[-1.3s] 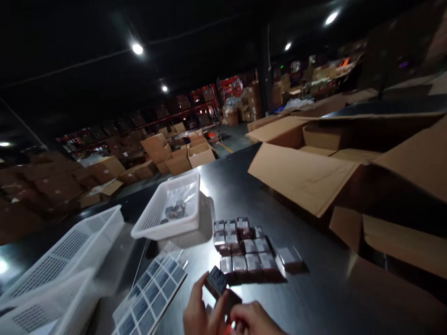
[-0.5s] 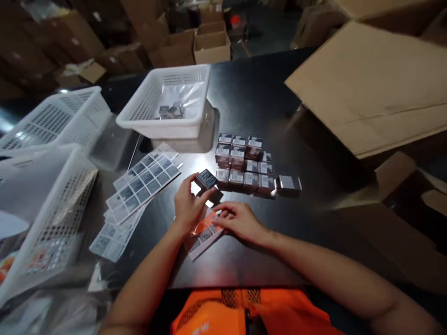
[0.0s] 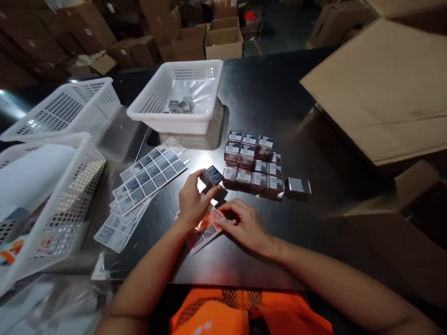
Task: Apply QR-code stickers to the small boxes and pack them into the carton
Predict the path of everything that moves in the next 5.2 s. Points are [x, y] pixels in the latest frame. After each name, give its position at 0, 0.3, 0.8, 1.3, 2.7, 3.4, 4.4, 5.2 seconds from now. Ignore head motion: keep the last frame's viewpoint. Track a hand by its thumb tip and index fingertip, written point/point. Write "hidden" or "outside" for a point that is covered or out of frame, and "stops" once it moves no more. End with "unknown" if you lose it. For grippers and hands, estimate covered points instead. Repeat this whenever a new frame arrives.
small dark glossy box: [212, 178] [219, 183] [229, 191] [230, 221] [240, 205] stops
partly used sticker sheet: [206, 231] [208, 235] [207, 238] [210, 245] [182, 222] [219, 244] stops
QR-code sticker: hidden hidden [269, 153] [248, 171] [256, 165] [242, 207] stops
left hand: [215, 184]/[204, 171] [221, 189]/[212, 174] [226, 194]/[214, 179] [232, 194]/[223, 185] [234, 214]/[237, 192] stops
right hand: [217, 220]/[216, 213] [221, 223]/[222, 223] [242, 208]/[268, 163] [227, 231]/[250, 169] [235, 212]/[257, 166] [248, 204]/[253, 173] [244, 204]/[254, 178] [242, 203]/[254, 177]

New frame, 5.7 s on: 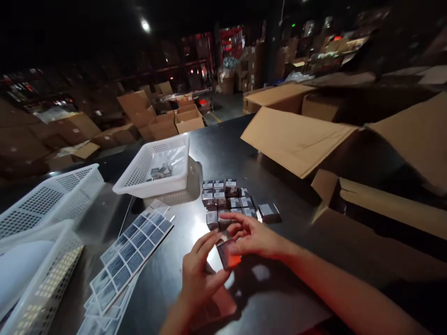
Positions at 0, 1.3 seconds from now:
small dark glossy box: [228, 251] [333, 228]
partly used sticker sheet: [219, 302] [214, 313]
left hand: [229, 262]/[218, 234] [227, 268]/[230, 251]
right hand: [229, 255]/[220, 217] [345, 222]/[315, 217]

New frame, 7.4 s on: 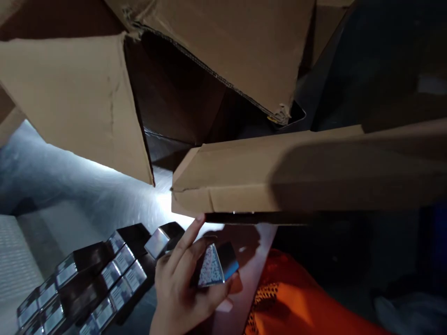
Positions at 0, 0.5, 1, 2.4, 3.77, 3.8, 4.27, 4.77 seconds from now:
partly used sticker sheet: [222, 305] [219, 315] outside outside outside outside outside outside
small lidded cardboard carton: hidden hidden [265, 160] [261, 142] stops
left hand: [224, 261]/[211, 240] [232, 262]/[214, 238] [250, 298]/[220, 234] outside outside outside outside outside

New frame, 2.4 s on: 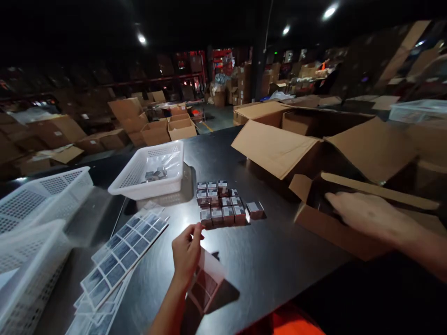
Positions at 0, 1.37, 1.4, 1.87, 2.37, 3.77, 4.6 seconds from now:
small dark glossy box: [255, 210] [255, 210] [255, 210] [255, 210] [255, 210] [217, 240] [225, 247]
partly used sticker sheet: [204, 287] [212, 259] [212, 259] [221, 268] [215, 259] [213, 276] [215, 278]
QR-code sticker: hidden hidden hidden hidden [250, 173] [247, 203] [224, 233]
left hand: [201, 223]/[205, 232] [213, 228]/[203, 245] [215, 229]/[205, 246] [221, 231]/[218, 247] [205, 231]/[202, 232] [217, 241]/[210, 226] [222, 247]/[215, 230]
right hand: [318, 196]/[320, 201] [221, 237]/[219, 231] [221, 236]/[218, 228] [223, 242]/[221, 243] [248, 209]/[253, 182] [238, 214]/[241, 210] [225, 227]/[232, 216]

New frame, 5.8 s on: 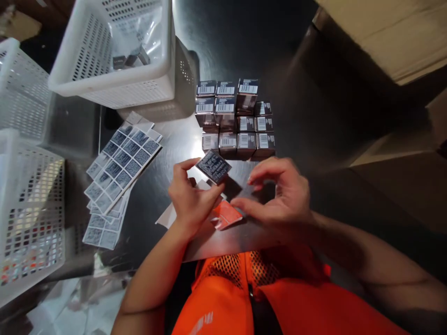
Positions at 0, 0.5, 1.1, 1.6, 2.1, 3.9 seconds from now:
small dark glossy box: [213, 168] [203, 160] [237, 183] [236, 182] [236, 182] outside
partly used sticker sheet: [218, 214] [207, 207] [215, 231] [218, 233] [217, 234] hidden
QR-code sticker: [214, 167] [203, 159] hidden hidden hidden hidden
left hand: [220, 175]/[198, 163] [210, 169]/[190, 155] [233, 195]/[226, 167] stops
right hand: [229, 199]/[245, 172] [226, 210]/[223, 213] [251, 180]/[262, 146] [248, 180]/[262, 149] [248, 182]/[262, 150] outside

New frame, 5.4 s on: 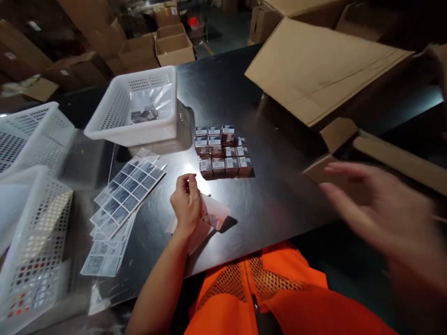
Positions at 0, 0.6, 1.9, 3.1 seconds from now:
small dark box with barcode: [228, 133] [228, 133] [228, 133] [234, 125]
partly used sticker sheet: [205, 219] [208, 200] [217, 231] [190, 237]
QR-code sticker: hidden hidden [224, 194] [248, 89]
left hand: [191, 175]/[196, 177] [205, 183]/[200, 169] [224, 190]/[221, 193] [192, 181]/[197, 191]
right hand: [327, 183]/[330, 167] [222, 189]/[218, 179] [223, 189]/[216, 185] [233, 133]/[244, 92]

